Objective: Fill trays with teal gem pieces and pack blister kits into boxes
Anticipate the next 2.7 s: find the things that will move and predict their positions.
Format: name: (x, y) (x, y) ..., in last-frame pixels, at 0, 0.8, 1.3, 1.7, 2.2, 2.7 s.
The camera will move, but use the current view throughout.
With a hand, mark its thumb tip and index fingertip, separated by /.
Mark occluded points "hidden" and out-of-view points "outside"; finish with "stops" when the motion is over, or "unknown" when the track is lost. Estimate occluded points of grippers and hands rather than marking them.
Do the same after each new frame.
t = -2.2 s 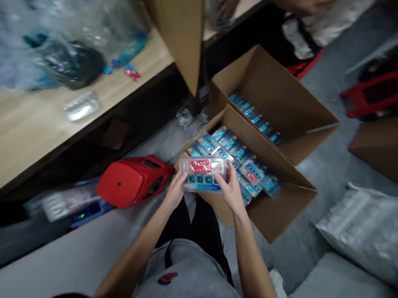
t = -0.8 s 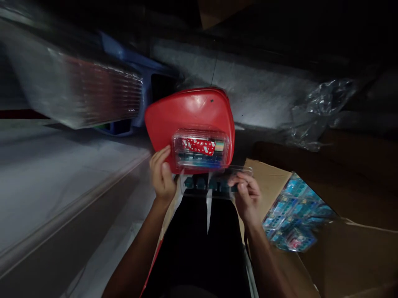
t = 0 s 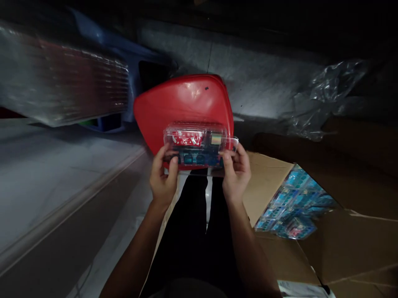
clear blister kit with red sachet: (198, 148) (193, 145) (191, 145) (236, 189) (272, 238) (272, 226)
left hand: (174, 159)/(168, 143) (168, 149)/(169, 137) (170, 139)/(168, 129) (204, 206)/(193, 163) (275, 241)/(269, 219) (279, 224)/(276, 218)
right hand: (227, 154)/(233, 140) (217, 149)/(222, 134) (215, 149)/(218, 135) (259, 217)/(273, 188) (281, 255)/(270, 233) (276, 234)/(270, 227)

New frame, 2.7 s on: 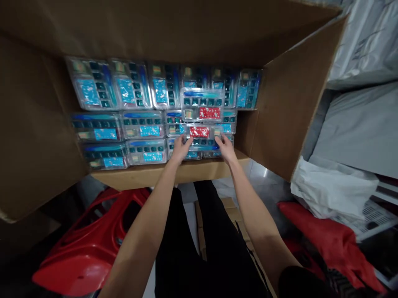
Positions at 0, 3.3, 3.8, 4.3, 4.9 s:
clear plastic blister lid: hidden (125, 180) (134, 205) outside hidden
red plastic stool: (87, 248) (87, 248) (42, 280) outside hidden
left hand: (194, 136)/(191, 136) (121, 181)/(119, 183) (134, 210)/(138, 207) outside unknown

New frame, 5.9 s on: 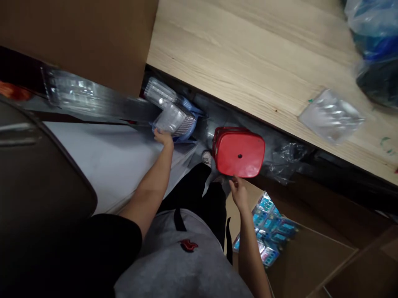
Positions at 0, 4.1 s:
red plastic stool: (239, 154) (227, 140)
left hand: (165, 126)/(160, 127) (328, 277)/(299, 260)
right hand: (230, 180)/(231, 176) (276, 250)/(285, 235)

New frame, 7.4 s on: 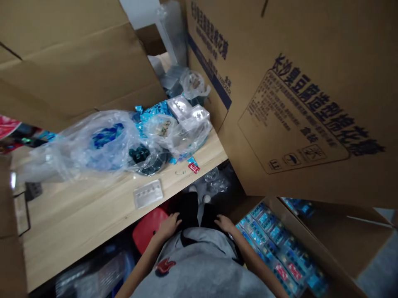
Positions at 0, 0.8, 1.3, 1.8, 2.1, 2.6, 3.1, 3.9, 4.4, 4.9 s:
red sachet: (194, 167) (195, 166) (199, 166) (201, 169) (198, 168) (169, 143) (158, 127) (152, 107) (152, 119) (152, 119)
blue sachet: (192, 161) (191, 160) (191, 164) (192, 167) (187, 165) (148, 140) hidden hidden hidden hidden
left hand: (184, 215)/(183, 210) (173, 180)/(172, 175) (179, 168)/(177, 162) stops
right hand: (214, 221)/(215, 217) (193, 168)/(195, 163) (192, 165)/(197, 164) (191, 167)/(194, 168) (187, 165)/(190, 167) (146, 141)/(151, 139) (138, 121)/(136, 114) (151, 155)/(152, 156) (182, 175)/(182, 169) (179, 171)/(180, 170)

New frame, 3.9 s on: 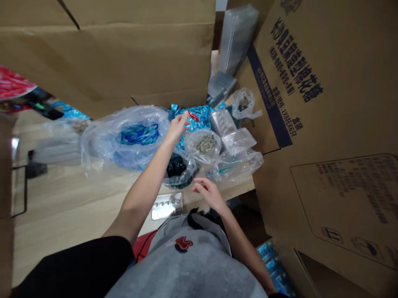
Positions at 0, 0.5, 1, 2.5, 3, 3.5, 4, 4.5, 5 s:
red sachet: (193, 117) (189, 128) stops
small clear moulded tray: (167, 206) (166, 206) (169, 204) (157, 207) (169, 207) stops
left hand: (182, 112)/(187, 119) (148, 206)/(145, 205) (155, 206)/(153, 206) (138, 215)/(140, 214) (88, 206)/(92, 204) (106, 160)/(141, 159) (205, 163)/(207, 163) unknown
right hand: (196, 184)/(193, 182) (205, 197)/(205, 189) (201, 190)/(202, 188) (188, 197)/(189, 196) (193, 196)/(189, 196) (129, 181)/(115, 165) (243, 139)/(245, 139) (245, 142)/(243, 142) (252, 137)/(249, 138)

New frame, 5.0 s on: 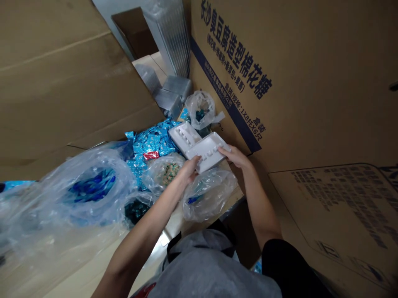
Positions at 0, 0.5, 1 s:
stack of clear trays: (208, 151) (214, 141) (134, 181)
right hand: (217, 148)/(215, 148) (226, 142)/(227, 137) (203, 168)/(188, 160)

